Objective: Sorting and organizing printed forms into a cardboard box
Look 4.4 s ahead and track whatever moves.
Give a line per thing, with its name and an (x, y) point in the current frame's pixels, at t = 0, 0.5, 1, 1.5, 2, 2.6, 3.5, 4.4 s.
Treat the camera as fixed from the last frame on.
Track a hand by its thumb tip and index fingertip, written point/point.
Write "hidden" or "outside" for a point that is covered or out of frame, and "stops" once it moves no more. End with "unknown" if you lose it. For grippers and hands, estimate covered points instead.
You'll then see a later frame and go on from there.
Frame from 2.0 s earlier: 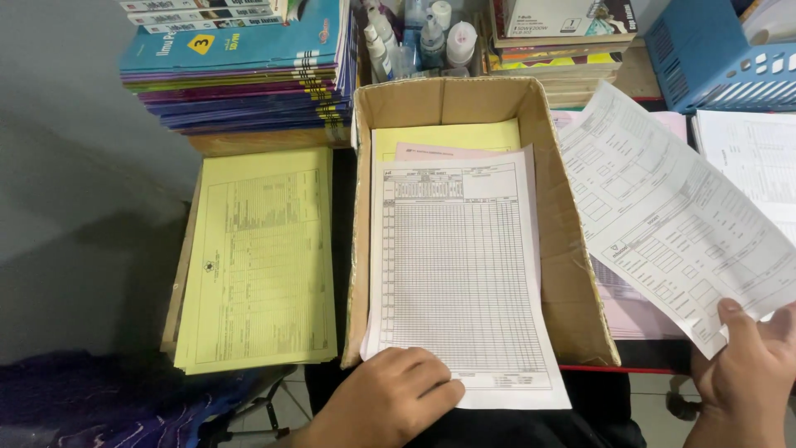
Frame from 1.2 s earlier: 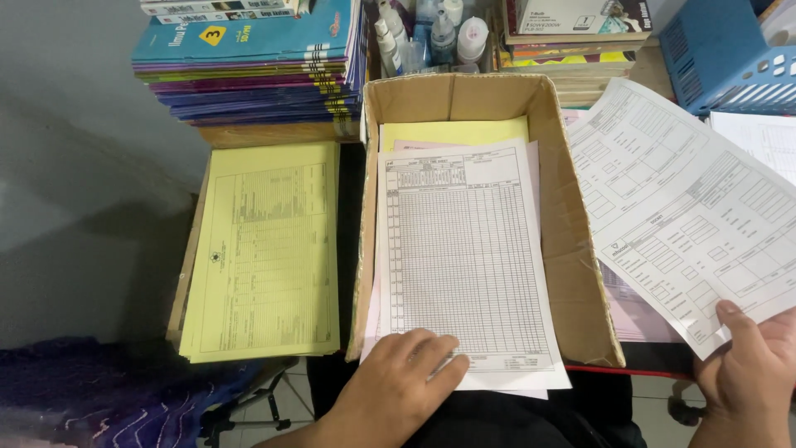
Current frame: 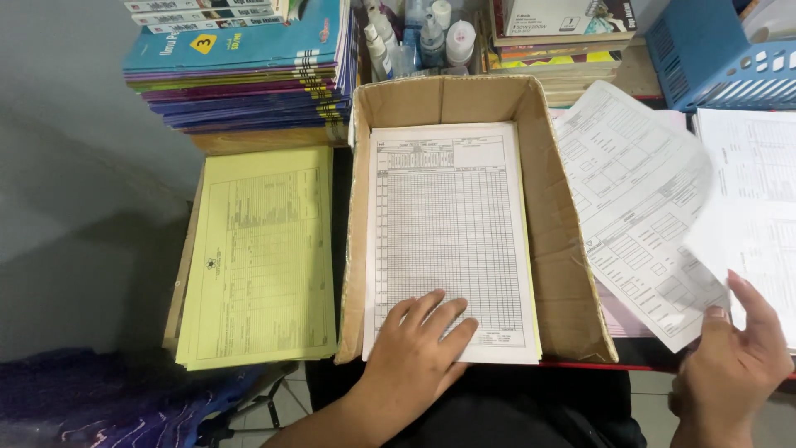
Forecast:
white receipt form: (641, 212) (673, 238) (686, 211) (664, 238) (703, 211) (641, 195) (632, 226) (634, 202)
yellow printed form: (259, 253) (259, 253) (259, 253) (259, 253) (259, 253) (262, 251) (262, 252) (333, 255)
left hand: (464, 362)/(473, 322) (483, 361)/(480, 303) outside (281, 351)/(269, 325) (300, 358)/(293, 321) (297, 366)/(300, 343) (288, 347)/(292, 329) (423, 357)/(414, 349)
right hand: (721, 308)/(751, 284) (741, 313)/(733, 335) (750, 334)/(755, 296) (716, 399)/(747, 303) outside/(790, 264) (660, 312)/(651, 320) (634, 345)/(636, 344) (632, 292)/(644, 307)

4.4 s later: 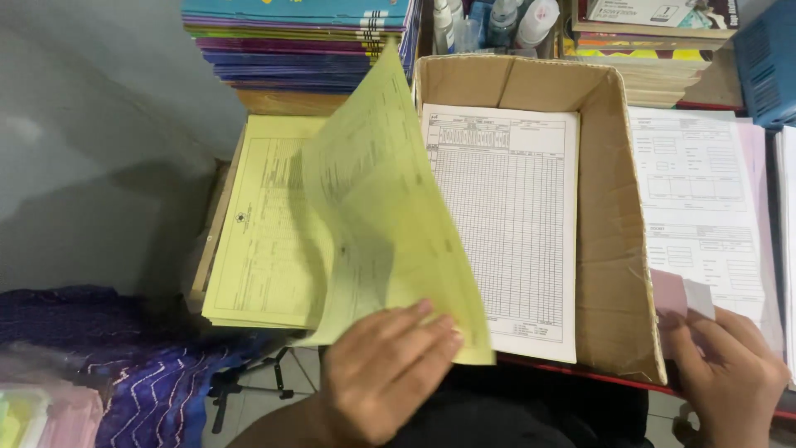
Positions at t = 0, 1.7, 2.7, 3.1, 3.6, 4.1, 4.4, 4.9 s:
white receipt form: (694, 218) (501, 221) (510, 218) stops
white table form: (789, 236) (789, 236) (789, 236) (789, 236) outside outside (741, 223) (710, 217)
left hand: (462, 348)/(456, 339) (362, 429)/(373, 423) (404, 345)/(350, 268) (432, 338)/(392, 255) (435, 322)/(403, 250) (437, 328)/(406, 253) stops
right hand: (676, 311)/(686, 329) (483, 342)/(475, 323) (737, 409)/outside (705, 355)/(632, 289) unknown

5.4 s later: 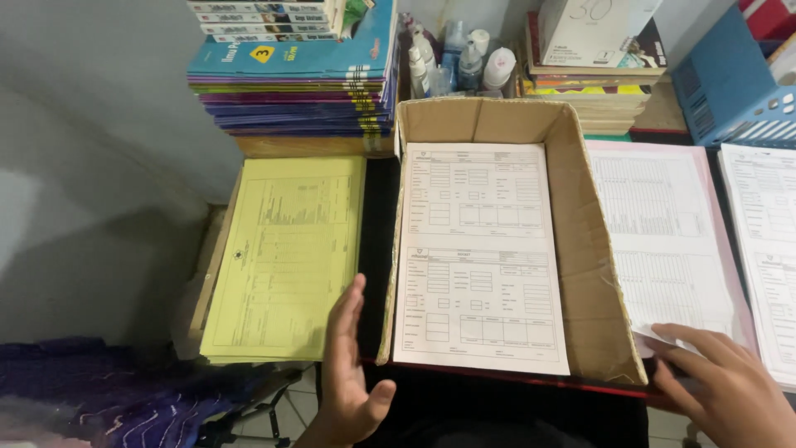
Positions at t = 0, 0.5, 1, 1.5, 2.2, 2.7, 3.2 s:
yellow printed form: (289, 255) (289, 255) (287, 250) (275, 240) (423, 255) (488, 263) (479, 248)
white table form: (665, 236) (661, 237) (656, 235) (663, 230) (641, 223) (658, 261) (686, 251)
left hand: (386, 383)/(353, 290) (304, 371)/(306, 329) (284, 350)/(287, 332) (209, 300)/(207, 302) (477, 396)/(478, 380) (547, 390)/(546, 385) (497, 367)/(520, 343)
right hand: (660, 370)/(655, 347) (684, 357)/(675, 345) (690, 333)/(696, 334) (707, 315)/(711, 312) (648, 313)/(636, 303) (680, 335)/(694, 336) (730, 312)/(726, 303)

